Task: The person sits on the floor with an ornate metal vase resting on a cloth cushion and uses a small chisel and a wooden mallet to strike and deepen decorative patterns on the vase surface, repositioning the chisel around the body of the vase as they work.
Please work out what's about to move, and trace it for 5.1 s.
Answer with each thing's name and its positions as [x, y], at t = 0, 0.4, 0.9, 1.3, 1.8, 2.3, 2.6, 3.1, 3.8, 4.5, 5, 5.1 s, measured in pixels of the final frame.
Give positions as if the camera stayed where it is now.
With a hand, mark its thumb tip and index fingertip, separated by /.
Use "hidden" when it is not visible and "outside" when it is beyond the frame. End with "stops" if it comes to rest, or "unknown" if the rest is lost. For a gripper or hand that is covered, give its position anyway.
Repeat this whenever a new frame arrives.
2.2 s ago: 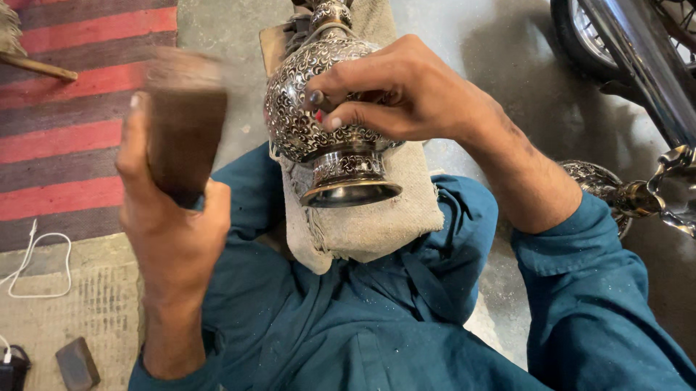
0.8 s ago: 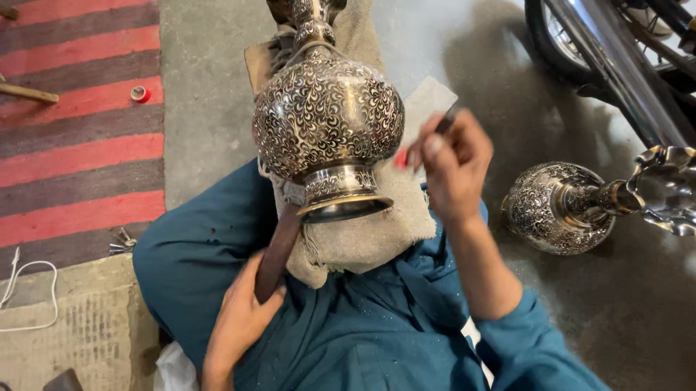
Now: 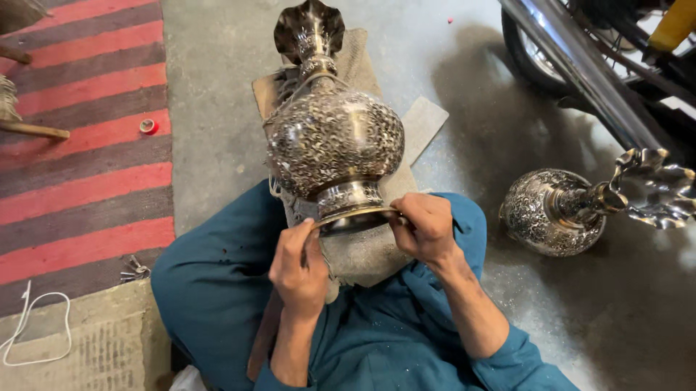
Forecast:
dark wooden mallet: [264, 335] [264, 335] [300, 250] [286, 282] [211, 236] [221, 172] [221, 169] [229, 172] [182, 143] [214, 156] [197, 134] [198, 131]
small metal chisel with red tape: hidden hidden [443, 170] [357, 143] [339, 144] [332, 148] [325, 149] [327, 148] [329, 147] [326, 148] [334, 138] [335, 138]
left hand: [314, 230]/[307, 219] [320, 233]/[317, 203] [312, 257]/[300, 224] [299, 312]/[286, 301] [255, 261]/[222, 233] [197, 204]/[170, 145] [197, 196]/[181, 138] [193, 194]/[186, 137] [197, 189]/[157, 123] [184, 174]/[193, 106] [199, 191]/[163, 120] [195, 187]/[156, 114]
right hand: [391, 212]/[394, 210] [434, 221]/[439, 221] [442, 173]/[441, 155] [359, 159]/[352, 145] [341, 158]/[334, 138] [335, 164]/[325, 144] [332, 165]/[320, 141] [334, 165]/[325, 149] [335, 164]/[328, 140] [335, 161]/[324, 140] [335, 152]/[331, 133] [334, 152]/[329, 132]

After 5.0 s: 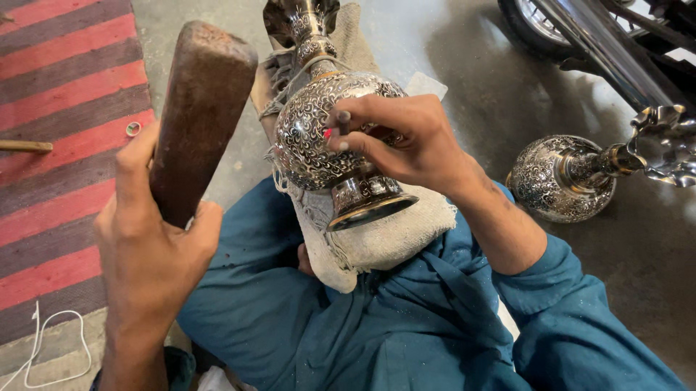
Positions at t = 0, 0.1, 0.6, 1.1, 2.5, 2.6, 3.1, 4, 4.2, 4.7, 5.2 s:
dark wooden mallet: [196, 136] [197, 133] [212, 153] [204, 146] [224, 228] [221, 228] [199, 189] [233, 172] [230, 176] [151, 175] [188, 177]
small metal chisel with red tape: [337, 125] [338, 124] [336, 127] [336, 123] [319, 125] [319, 129] [319, 134] [322, 139] [315, 136] stops
left hand: [202, 195]/[157, 124] [198, 191]/[149, 119] [196, 181]/[185, 100] [187, 165]/[176, 90] [274, 252]/[244, 234] [275, 250]/[240, 235] [242, 225]/[184, 177] [216, 209]/[184, 148] [214, 213]/[187, 151] [213, 208]/[145, 164] [206, 205]/[184, 137]
right hand: [339, 140]/[333, 119] [338, 140]/[331, 119] [340, 142]/[331, 117] [339, 138]/[326, 111] [334, 140]/[313, 111] [335, 152]/[315, 126] [336, 154]/[311, 125] [335, 157]/[324, 139] [334, 158]/[322, 143] [331, 154]/[308, 120] [329, 156]/[312, 130]

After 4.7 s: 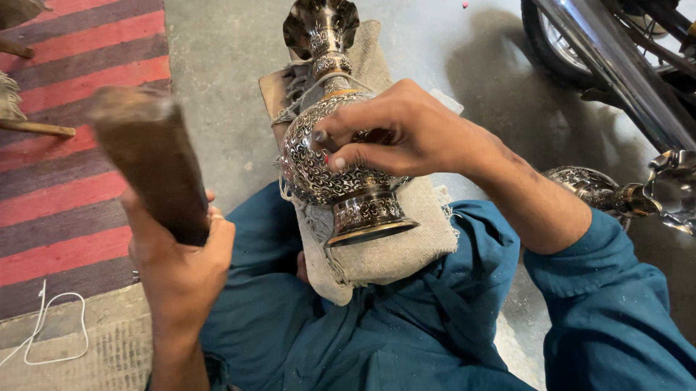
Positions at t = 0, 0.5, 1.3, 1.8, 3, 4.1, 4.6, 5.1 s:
dark wooden mallet: [161, 174] [196, 179] [182, 155] [230, 136] [198, 119] [197, 143] [235, 154] [234, 156]
small metal chisel with red tape: [324, 144] [320, 146] [327, 127] [328, 126] [335, 124] [326, 128] stops
left hand: [217, 210]/[156, 162] [212, 207]/[196, 140] [225, 212]/[185, 171] [219, 192]/[200, 103] [217, 182]/[177, 108] [212, 186]/[179, 119] [208, 189]/[182, 122] [212, 193]/[187, 128]
right hand: [337, 169]/[318, 133] [336, 170]/[321, 142] [336, 153]/[321, 122] [336, 148]/[320, 119] [341, 149]/[323, 120] [331, 150]/[315, 128] [330, 158]/[310, 135] [328, 156]/[309, 131]

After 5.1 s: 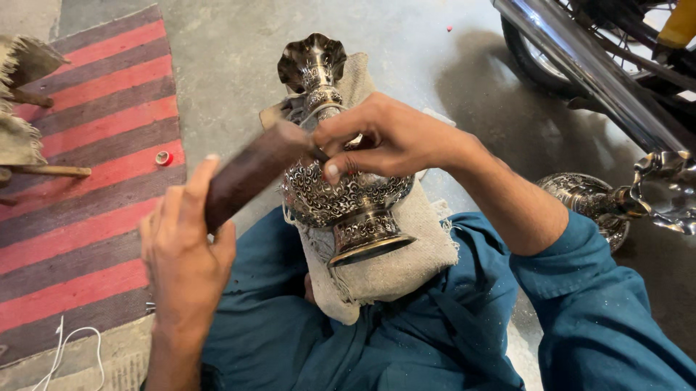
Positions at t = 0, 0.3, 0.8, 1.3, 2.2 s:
dark wooden mallet: [239, 185] [188, 180] [215, 164] [228, 171] [236, 177]
left hand: [219, 221]/[195, 162] [228, 225]/[194, 191] [230, 217]/[193, 159] [216, 213]/[179, 148] [220, 217]/[191, 154]
right hand: [327, 179]/[308, 157] [325, 172]/[306, 143] [324, 177]/[304, 149] [326, 174]/[312, 153] [326, 170]/[311, 150]

